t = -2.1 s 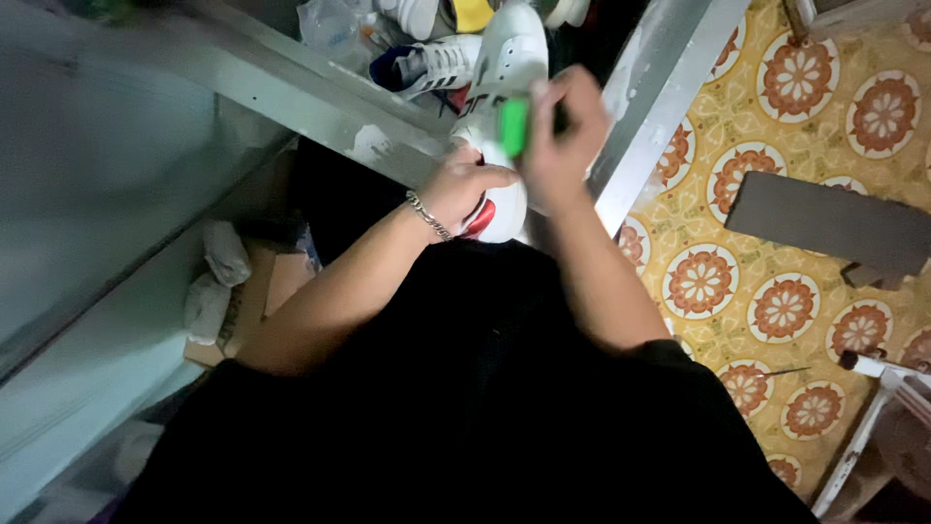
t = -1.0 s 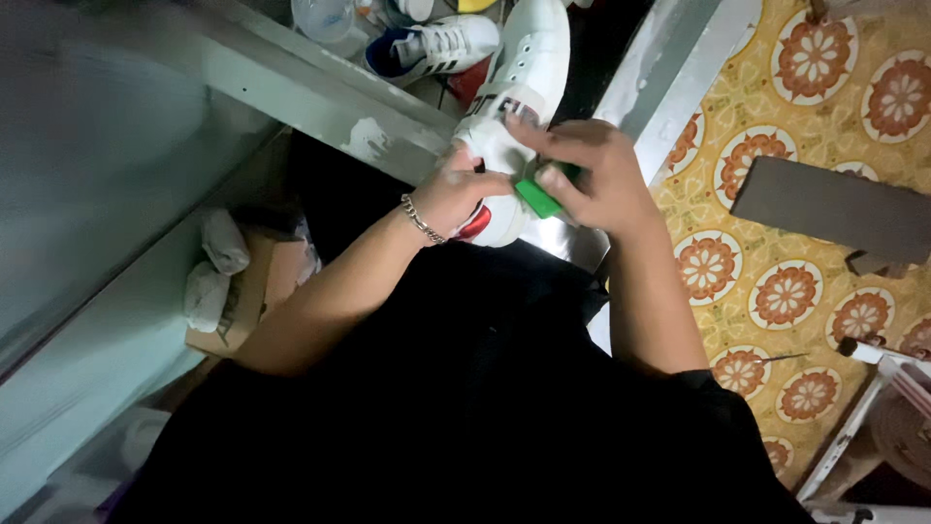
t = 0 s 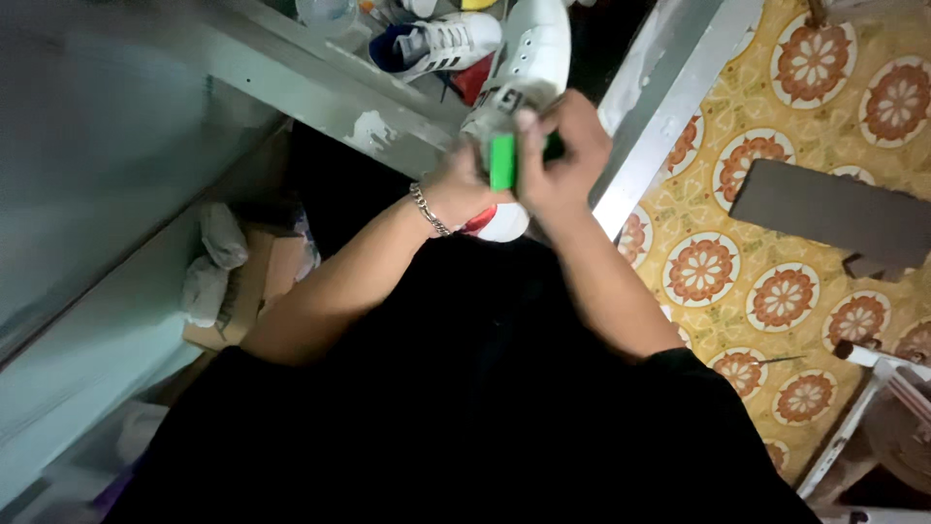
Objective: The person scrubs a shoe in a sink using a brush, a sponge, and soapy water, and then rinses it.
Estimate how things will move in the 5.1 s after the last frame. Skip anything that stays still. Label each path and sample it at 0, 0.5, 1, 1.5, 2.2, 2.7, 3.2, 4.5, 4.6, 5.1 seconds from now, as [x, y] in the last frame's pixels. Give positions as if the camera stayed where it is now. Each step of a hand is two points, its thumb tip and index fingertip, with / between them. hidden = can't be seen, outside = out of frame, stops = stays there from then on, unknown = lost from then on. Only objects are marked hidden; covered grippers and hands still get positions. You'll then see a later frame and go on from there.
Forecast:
white Gucci sneaker: [512, 111] [528, 116] [503, 94] [548, 109] [547, 148] [558, 155] [566, 106] [573, 92] [575, 88] [573, 100]
green scrub brush: [503, 162] [572, 107] [611, 61] [589, 157] hidden hidden [572, 152] [589, 108] stops
left hand: [529, 193]/[513, 163] [526, 192]/[501, 148] [514, 187]/[500, 168] [485, 232]/[522, 194] [470, 187]/[489, 120] [460, 170]/[487, 109] [468, 159]/[470, 136] [566, 115]/[562, 124] [566, 119]/[564, 121] [554, 155]/[573, 142]
right hand: [547, 103]/[554, 137] [597, 67]/[598, 113] [670, 30]/[655, 26] [523, 187]/[518, 156] [509, 173]/[516, 131] [509, 184]/[532, 131] [497, 146]/[521, 120] [564, 98]/[530, 91] [566, 101]/[530, 95] [565, 112]/[529, 109]

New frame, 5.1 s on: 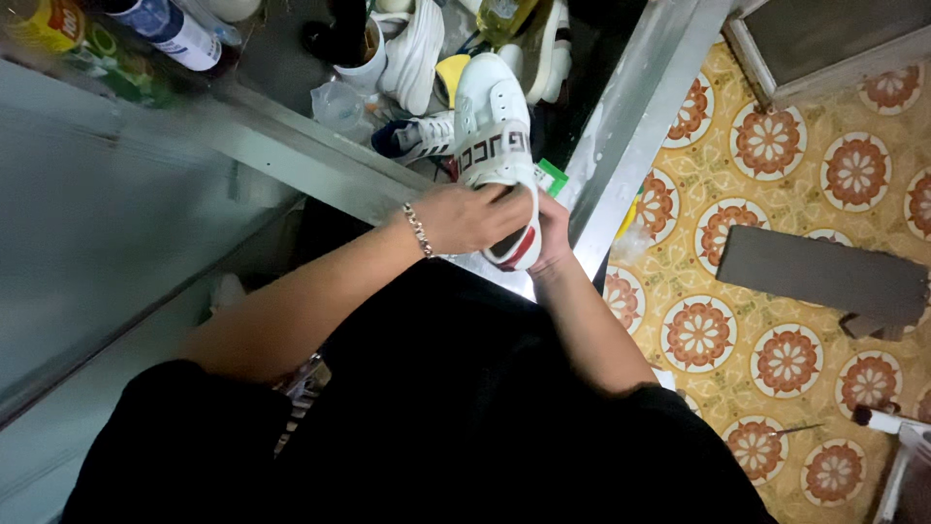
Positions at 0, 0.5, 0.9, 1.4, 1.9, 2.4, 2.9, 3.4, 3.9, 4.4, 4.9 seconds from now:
white Gucci sneaker: [496, 157] [501, 164] [516, 150] [538, 124] [490, 35] [471, 50] stops
green scrub brush: [550, 178] [549, 182] [552, 196] [586, 168] [515, 112] [542, 123] [585, 139] [527, 194] [608, 161] [594, 159] [546, 186]
white insole: hidden hidden hidden [468, 183] [385, 155] [391, 162] [500, 197] [548, 198] [542, 197] [539, 197] [534, 200]
left hand: [512, 212]/[527, 201] [500, 224]/[505, 226] [494, 225]/[487, 235] [414, 244]/[450, 241] [376, 253]/[402, 214] [389, 223]/[374, 207] [469, 247]/[474, 222] [519, 246]/[519, 221] [515, 247]/[518, 220] stops
right hand: [527, 180]/[498, 179] [520, 189]/[489, 187] [519, 207]/[503, 200] [533, 167]/[529, 157] [493, 130]/[518, 121] [490, 184]/[500, 169] [582, 149]/[587, 122] [549, 211]/[534, 187] [594, 186]/[594, 162] [580, 195]/[566, 168] [560, 217]/[555, 175]

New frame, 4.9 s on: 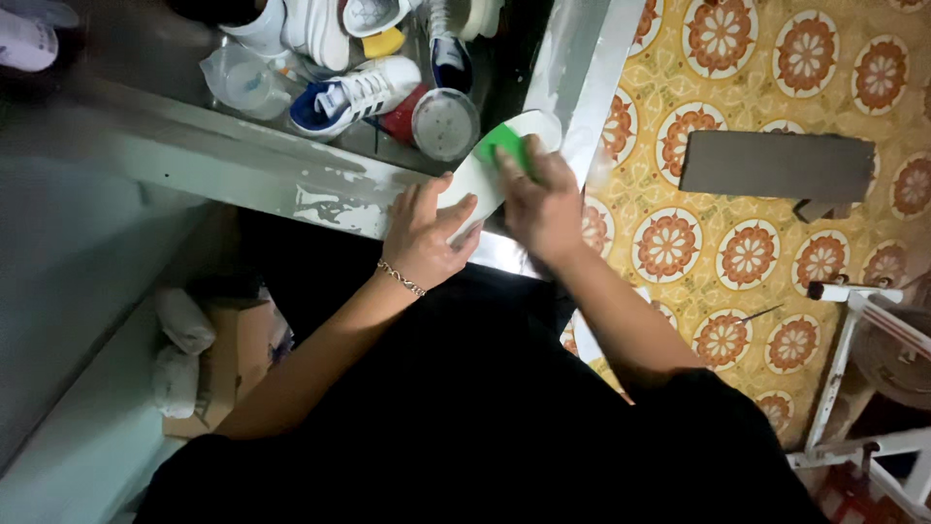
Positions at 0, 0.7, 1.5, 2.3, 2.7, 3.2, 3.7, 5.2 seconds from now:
green scrub brush: [502, 150] [586, 82] [575, 75] [570, 104] [527, 79] [507, 103] [490, 137] [547, 161]
white insole: [492, 172] [500, 167] [496, 160] [498, 187] [497, 215] [486, 221] [481, 236] [466, 190]
left hand: [475, 222]/[473, 200] [478, 225]/[475, 198] [499, 226]/[480, 194] [524, 129]/[516, 112] [509, 140]/[516, 113] [474, 161]/[485, 126] [491, 154]/[508, 148] [409, 134]/[459, 91]
right hand: [522, 181]/[511, 137] [543, 116]/[599, 55] [537, 98]/[588, 57] [627, 104]/[610, 101] [579, 64]/[575, 99] [542, 82]/[551, 113] [529, 107]/[543, 129] [501, 213]/[510, 161]

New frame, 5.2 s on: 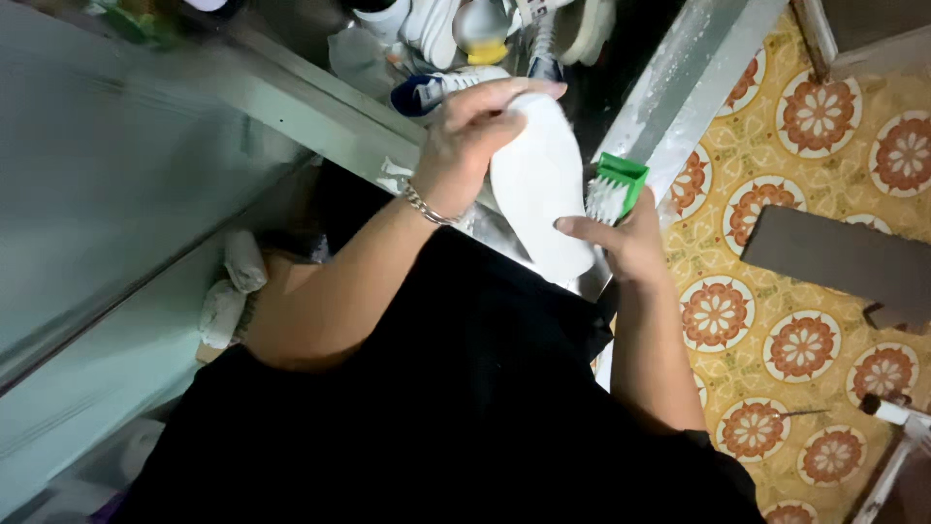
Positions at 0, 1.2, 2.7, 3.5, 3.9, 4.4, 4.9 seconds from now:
white Gucci sneaker: [509, 17] hidden outside [398, 149] [390, 158] [392, 156] [376, 154]
green scrub brush: [615, 189] [533, 194] [495, 70] stops
white insole: [540, 186] [519, 202] [607, 94] [510, 161] [457, 185] [475, 255] [433, 204]
left hand: [507, 118]/[560, 92] [466, 203]/[466, 188] [527, 5]/outside [422, 199]/[404, 164] [414, 207]/[383, 156] [411, 184]/[400, 180] [408, 194]/[407, 186]
right hand: [565, 219]/[585, 174] [542, 218]/[535, 202] [595, 129]/[636, 77] [503, 182]/[509, 130] [451, 213]/[445, 160] [487, 281]/[469, 277] [434, 248]/[449, 219]

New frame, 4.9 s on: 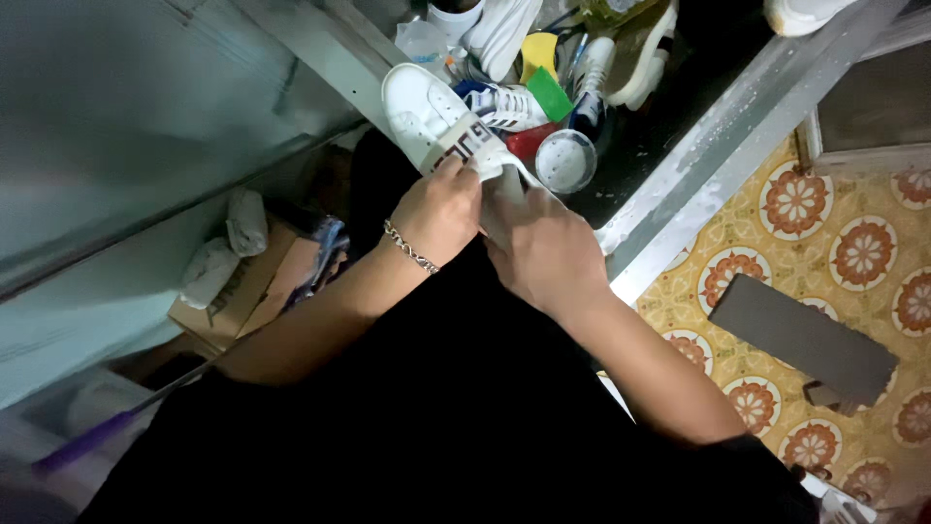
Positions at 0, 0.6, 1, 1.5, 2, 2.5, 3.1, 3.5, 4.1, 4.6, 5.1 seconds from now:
white Gucci sneaker: [457, 146] [471, 164] [476, 178] [471, 166] [594, 126] [613, 71] [613, 59] [622, 43] [624, 34] [621, 29] [617, 36]
white insole: [505, 204] [501, 213] [521, 202] [545, 188] [569, 174] [571, 143] [566, 128] [572, 103] [584, 97] stops
left hand: [474, 190]/[473, 182] [478, 206]/[480, 198] [490, 208]/[494, 203] [473, 201]/[479, 193] [580, 117]/[576, 111] outside outside [603, 20]/outside [612, 51]/outside [626, 42]/outside [603, 64]/[611, 6]
right hand: [499, 246]/[514, 221] [498, 241]/[504, 236] [487, 240]/[493, 222] [503, 234]/[496, 225] [631, 102]/[585, 90] [659, 74]/[623, 46] [676, 51]/[603, 21] [672, 22]/outside outside outside outside

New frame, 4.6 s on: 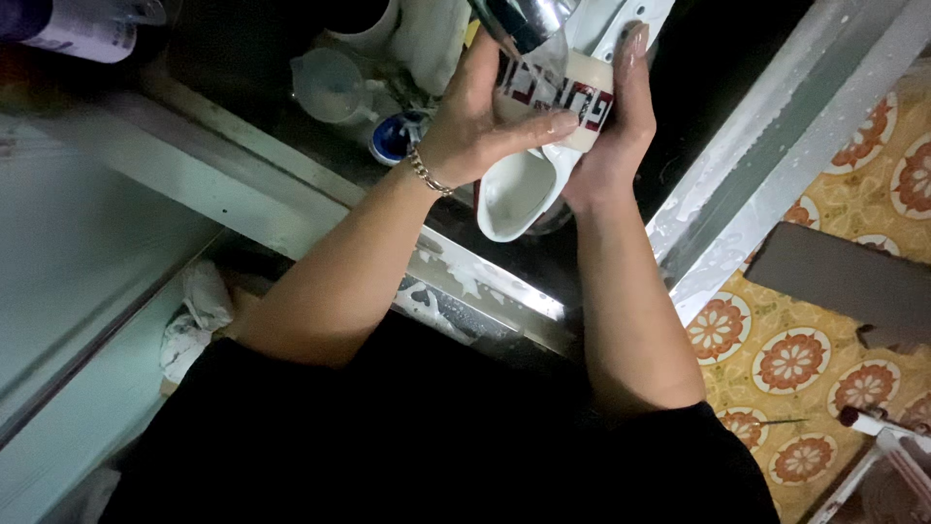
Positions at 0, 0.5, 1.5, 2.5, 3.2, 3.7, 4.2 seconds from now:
white Gucci sneaker: [556, 99] [553, 104] [556, 104] [555, 82] [584, 52] [615, 51] [596, 44]
white insole: [514, 194] [510, 193] [510, 191] [505, 171] hidden hidden hidden
left hand: [567, 114]/[555, 22] [543, 135]/[541, 48] [534, 140]/[545, 52] [502, 120]/[513, 42] [515, 101]/[524, 48] [537, 96]/[524, 86] [507, 114]/[521, 114]
right hand: [643, 30]/outside [639, 41]/[575, 8] [643, 50]/[613, 7] [638, 57]/[591, 19] [631, 37]/outside [712, 58]/outside [684, 32]/[648, 5]

